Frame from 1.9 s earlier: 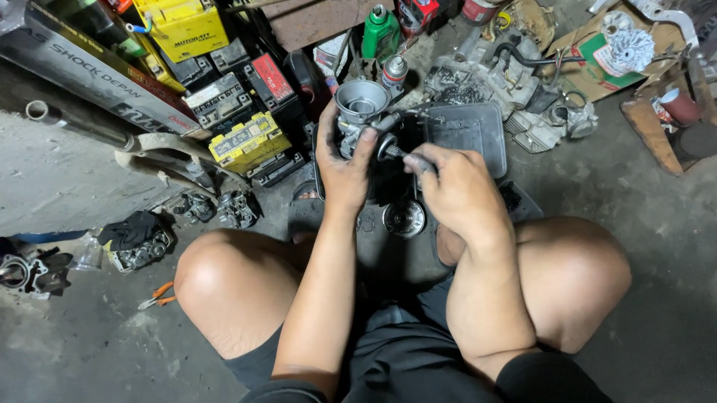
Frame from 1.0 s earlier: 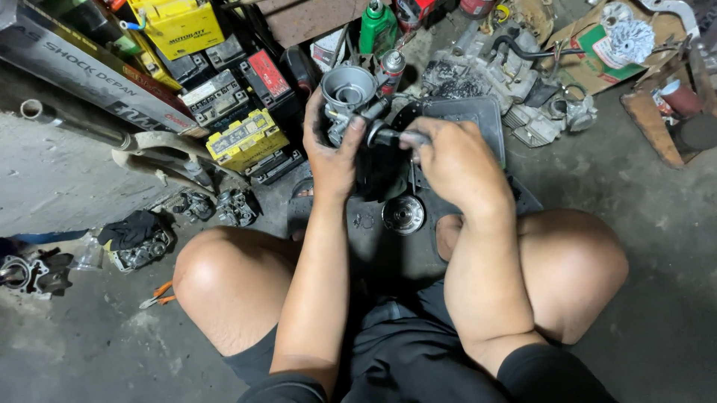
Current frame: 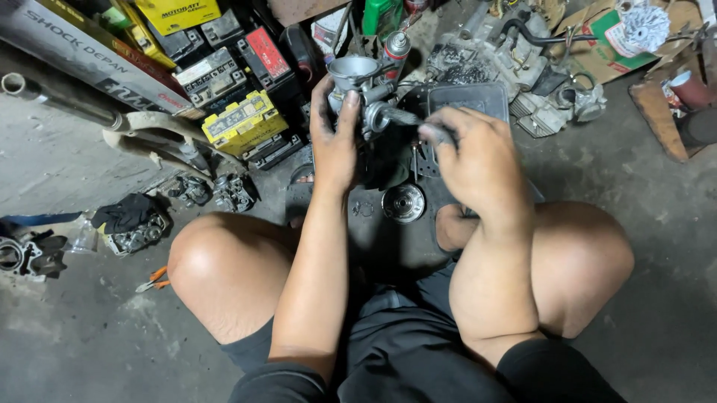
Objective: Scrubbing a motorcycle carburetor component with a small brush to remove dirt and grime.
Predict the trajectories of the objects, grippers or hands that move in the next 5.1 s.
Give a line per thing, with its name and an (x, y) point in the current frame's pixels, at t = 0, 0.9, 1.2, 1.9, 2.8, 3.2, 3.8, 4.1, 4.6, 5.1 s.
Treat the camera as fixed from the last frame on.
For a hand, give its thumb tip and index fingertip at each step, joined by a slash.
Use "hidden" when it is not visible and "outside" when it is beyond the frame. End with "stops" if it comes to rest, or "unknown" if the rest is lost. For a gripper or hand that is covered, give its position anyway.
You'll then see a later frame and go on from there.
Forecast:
small dark scrubbing brush: (421, 124) (399, 137) (403, 134) (412, 132) (423, 119) (422, 125) (414, 123) (419, 123) (413, 134) (413, 138)
left hand: (353, 100)/(340, 78) (349, 80)/(337, 71) (333, 84)/(333, 73) (347, 85)/(325, 75) (361, 92)/(331, 73) (363, 96)/(332, 76) (363, 98)/(340, 78) (368, 101)/(340, 82) (360, 103)/(333, 84) (360, 104)/(335, 86)
right hand: (431, 134)/(430, 124) (404, 136)/(399, 139) (408, 136)/(402, 140) (419, 130)/(412, 132) (426, 120)/(419, 130) (427, 127)/(419, 135) (419, 127)/(413, 127) (425, 128)/(418, 129) (423, 137)/(414, 141) (419, 140)/(410, 146)

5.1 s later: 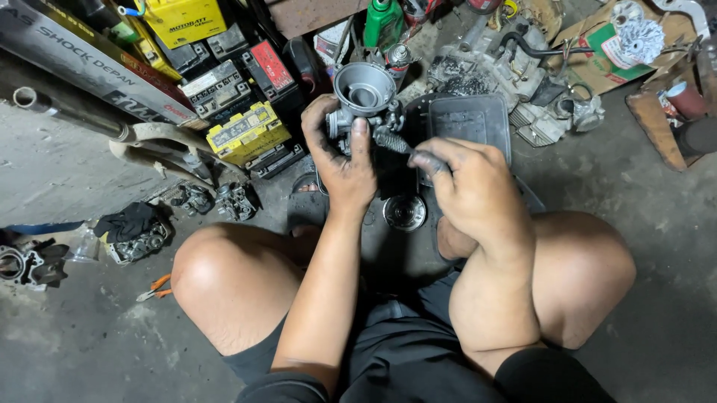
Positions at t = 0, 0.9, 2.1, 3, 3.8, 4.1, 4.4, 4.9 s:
silver metal carburetor: (365, 106) (366, 108) (315, 110) (288, 108) (303, 105) (311, 104) (320, 102) (320, 100)
small dark scrubbing brush: (414, 152) (442, 107) (397, 105) (381, 131) (374, 132) (371, 137) (375, 137) (377, 151)
left hand: (361, 119)/(337, 102) (358, 118)/(335, 100) (268, 106)/(303, 92) (238, 109)/(279, 91) (255, 102)/(292, 97) (264, 97)/(299, 96) (285, 95)/(302, 95) (291, 102)/(292, 99)
right hand: (420, 155)/(411, 160) (428, 125)/(430, 120) (396, 122)/(396, 108) (378, 133)/(379, 130) (379, 137)/(372, 133) (378, 138)/(373, 137) (386, 140)/(380, 140) (391, 152)/(388, 153)

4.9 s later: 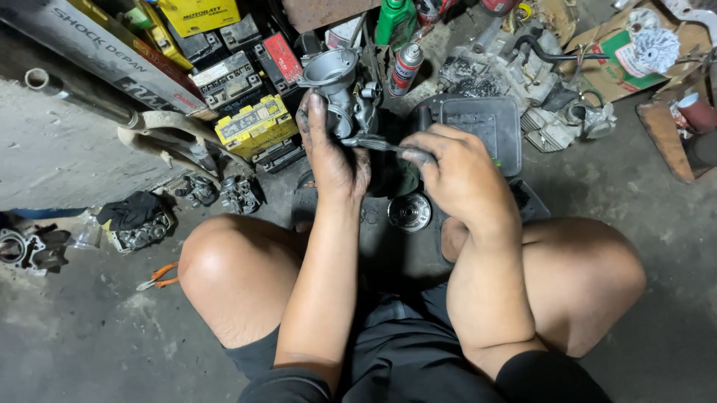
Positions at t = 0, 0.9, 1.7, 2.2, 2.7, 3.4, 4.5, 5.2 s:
silver metal carburetor: (339, 94) (336, 92) (341, 93) (354, 95) (359, 99) (362, 100) (353, 103) (349, 104)
small dark scrubbing brush: (394, 148) (407, 143) (418, 139) (413, 140) (406, 138) (414, 145) (424, 134) (421, 140)
left hand: (310, 95)/(311, 92) (318, 93)/(307, 95) (314, 97)/(311, 86) (332, 102)/(321, 85) (327, 101)/(336, 89) (337, 103)/(329, 86) (303, 85)/(342, 92) (296, 81)/(340, 92)
right hand: (408, 150)/(404, 150) (417, 146)/(415, 143) (429, 145)/(421, 144) (425, 145)/(417, 142) (419, 143)/(409, 142) (424, 149)/(419, 146) (434, 140)/(427, 138) (432, 142)/(424, 142)

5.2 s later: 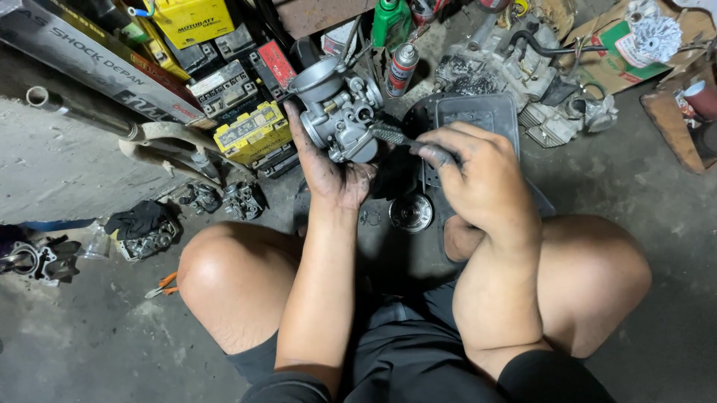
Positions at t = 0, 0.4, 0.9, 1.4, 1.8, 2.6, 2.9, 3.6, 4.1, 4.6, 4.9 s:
silver metal carburetor: (337, 111) (347, 113) (353, 116) (353, 117) (352, 123) (358, 124) (366, 127) (371, 127) (368, 124) (371, 120) (375, 104)
small dark scrubbing brush: (412, 143) (425, 144) (438, 132) (430, 135) (427, 141) (427, 144) (437, 146) (438, 144) (438, 155) (446, 143) (443, 119)
left hand: (284, 91)/(329, 99) (301, 88)/(348, 95) (307, 93)/(353, 98) (303, 103)/(353, 104) (305, 105)/(359, 98) (312, 107)/(364, 103) (319, 103)/(370, 100) (328, 115)/(344, 92) (331, 120)/(340, 94) (346, 118)/(342, 89) (352, 115)/(344, 74)
right hand: (423, 145)/(416, 145) (438, 153)/(431, 149) (448, 142)/(436, 139) (437, 144)/(427, 139) (439, 147)/(425, 147) (439, 150)/(428, 150) (449, 154)/(438, 152) (452, 153)/(439, 151) (455, 159)/(443, 159) (462, 154)/(449, 151) (441, 139)/(440, 117)

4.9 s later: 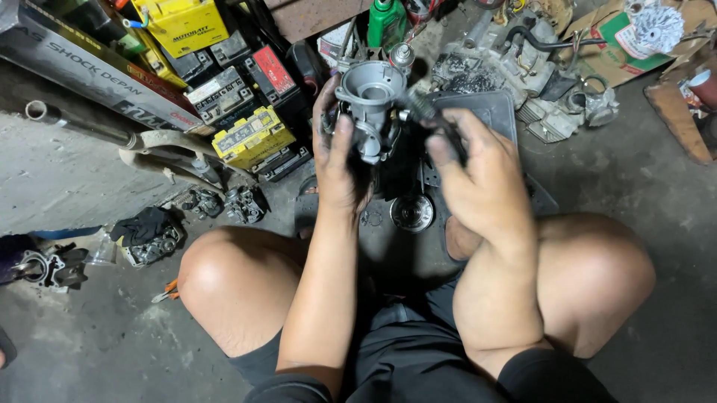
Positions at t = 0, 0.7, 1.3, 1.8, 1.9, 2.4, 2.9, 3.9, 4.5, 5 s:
silver metal carburetor: (370, 110) (373, 99) (319, 103) (316, 108) (318, 110) (323, 110) (311, 109) (319, 106) (314, 111) (307, 109)
small dark scrubbing brush: (437, 123) (433, 101) (417, 111) hidden hidden hidden (396, 134) (391, 130) (384, 142) (379, 142)
left hand: (347, 122)/(339, 82) (315, 114)/(337, 91) (274, 113)/(280, 93) (276, 123)/(302, 104) (279, 122)/(306, 106) (283, 120)/(306, 106) (273, 128)/(289, 114) (283, 120)/(278, 103) (282, 131)/(297, 118) (281, 134)/(269, 108)
right hand: (435, 143)/(433, 121) (395, 124)/(407, 101) (416, 123)/(415, 106) (386, 158)/(389, 152) (388, 151)/(389, 149) (388, 160)/(394, 149) (417, 149)/(407, 136) (400, 141)/(399, 130) (399, 156)/(389, 146) (393, 160)/(387, 149)

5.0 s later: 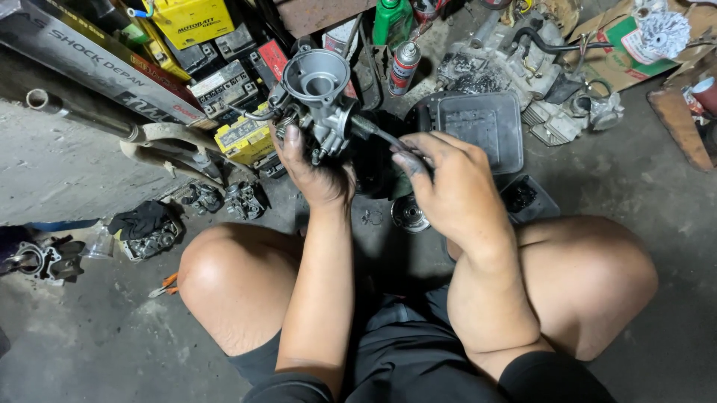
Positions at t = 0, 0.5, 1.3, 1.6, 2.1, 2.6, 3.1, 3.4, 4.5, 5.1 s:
silver metal carburetor: (315, 103) (319, 97) (313, 96) (327, 98) (318, 96) (317, 98) (314, 98) (311, 99) (333, 91) (348, 87)
small dark scrubbing brush: (389, 139) (386, 128) (394, 149) (371, 150) (382, 149) (381, 156) (373, 166) (400, 139) (392, 155) (385, 156)
left hand: (289, 128)/(277, 101) (306, 112)/(276, 95) (293, 120)/(270, 102) (307, 129)/(283, 104) (293, 121)/(277, 100) (266, 111)/(286, 89) (268, 118)/(282, 95) (259, 113)/(279, 91) (284, 99)/(340, 91) (299, 101)/(362, 101)
right hand: (402, 157)/(396, 146) (400, 144)/(398, 137) (410, 157)/(405, 148) (388, 163)/(380, 154) (404, 164)/(396, 154) (401, 165)/(393, 157) (392, 172)/(386, 167) (414, 155)/(409, 148) (410, 160)/(405, 149) (401, 161)/(395, 152)

